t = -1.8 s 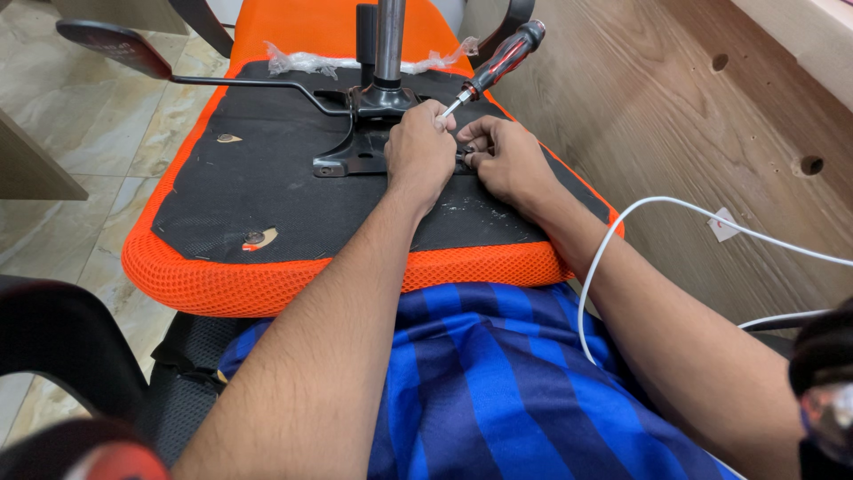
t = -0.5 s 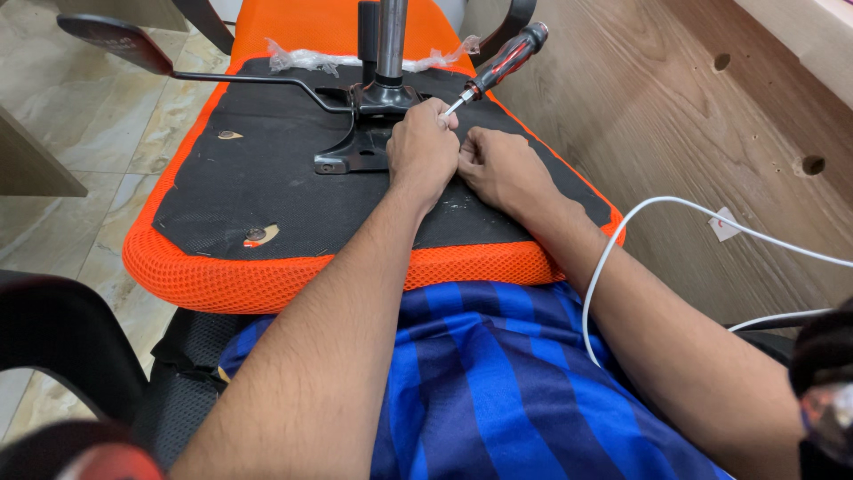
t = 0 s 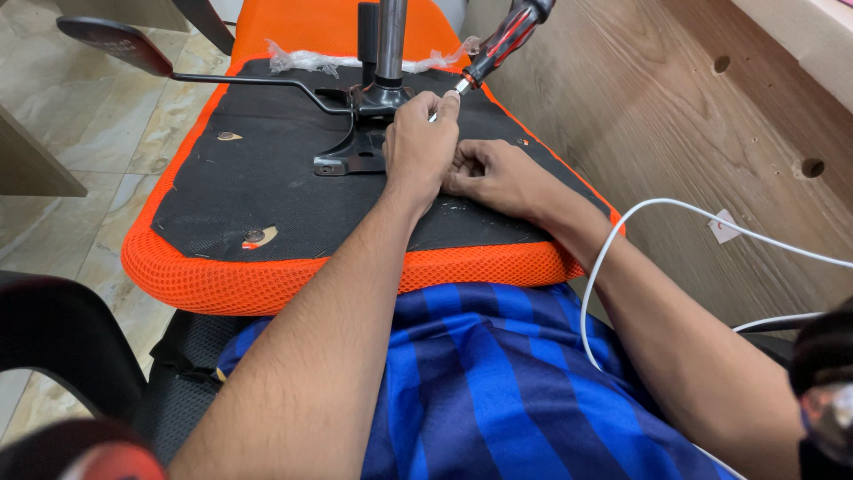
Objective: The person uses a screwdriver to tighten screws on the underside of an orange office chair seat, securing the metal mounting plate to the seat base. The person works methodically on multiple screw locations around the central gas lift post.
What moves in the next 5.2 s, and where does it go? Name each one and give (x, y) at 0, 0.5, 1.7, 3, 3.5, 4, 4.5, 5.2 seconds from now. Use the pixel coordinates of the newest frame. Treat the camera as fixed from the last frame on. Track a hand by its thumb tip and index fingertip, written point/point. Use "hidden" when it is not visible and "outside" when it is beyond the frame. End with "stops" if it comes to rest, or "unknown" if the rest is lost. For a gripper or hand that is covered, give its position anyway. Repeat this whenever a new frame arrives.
red and black screwdriver: (481, 67) (471, 61) (493, 85) (446, 80) (353, 94) (309, 128) (313, 128) (324, 113)
left hand: (451, 95)/(449, 128) (459, 96)/(443, 125) (465, 115)/(454, 125) (420, 117)/(415, 102) (318, 165)/(324, 158) (316, 170)/(308, 164) (323, 168)/(319, 156) (332, 166)/(311, 153)
right hand: (447, 179)/(460, 180) (468, 138)/(466, 139) (472, 104)/(465, 116) (431, 105)/(441, 121) (354, 136)/(353, 135) (334, 157)/(335, 143) (321, 158)/(338, 149) (317, 145)/(325, 147)

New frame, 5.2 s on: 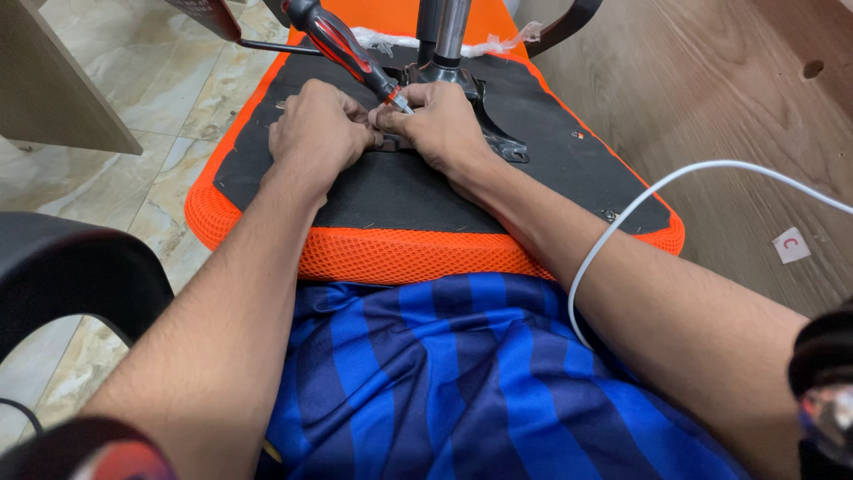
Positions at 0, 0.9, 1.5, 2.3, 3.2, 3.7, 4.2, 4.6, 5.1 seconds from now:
right hand: (372, 117)/(378, 119) (373, 118)/(383, 126) (382, 124)/(388, 127) (380, 125)/(383, 126) (368, 124)/(397, 134) (372, 122)/(395, 134) (374, 120)/(387, 130) (373, 111)/(392, 131) (378, 109)/(396, 117)

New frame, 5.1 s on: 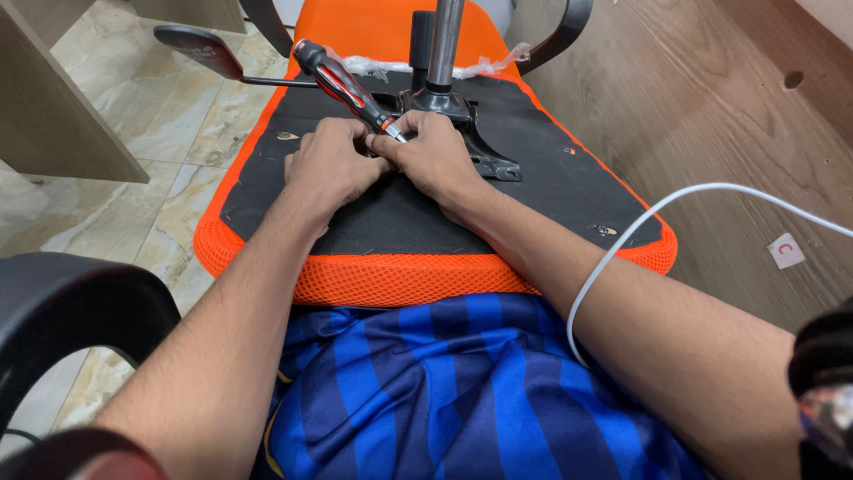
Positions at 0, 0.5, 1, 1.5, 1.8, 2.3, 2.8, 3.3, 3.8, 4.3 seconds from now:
red and black screwdriver: (375, 116) (384, 107) (428, 79) (433, 56) (406, 40) (382, 43) (375, 36) (369, 40) (381, 40) (389, 39)
left hand: (388, 165)/(372, 155) (381, 156)/(376, 149) (380, 161)/(375, 154) (352, 162)/(371, 124) (343, 152)/(372, 124) (386, 136)/(373, 131) (377, 132)/(383, 130) (373, 126)/(387, 131) (374, 130)/(385, 129) (380, 131)/(385, 125)
right hand: (371, 141)/(388, 148) (378, 131)/(387, 140) (420, 89)/(408, 97) (412, 72)/(407, 83) (386, 67)/(383, 77) (362, 78)/(374, 91) (366, 35)/(366, 23) (368, 43)/(359, 34) (368, 36)/(363, 32) (366, 45)/(364, 35)

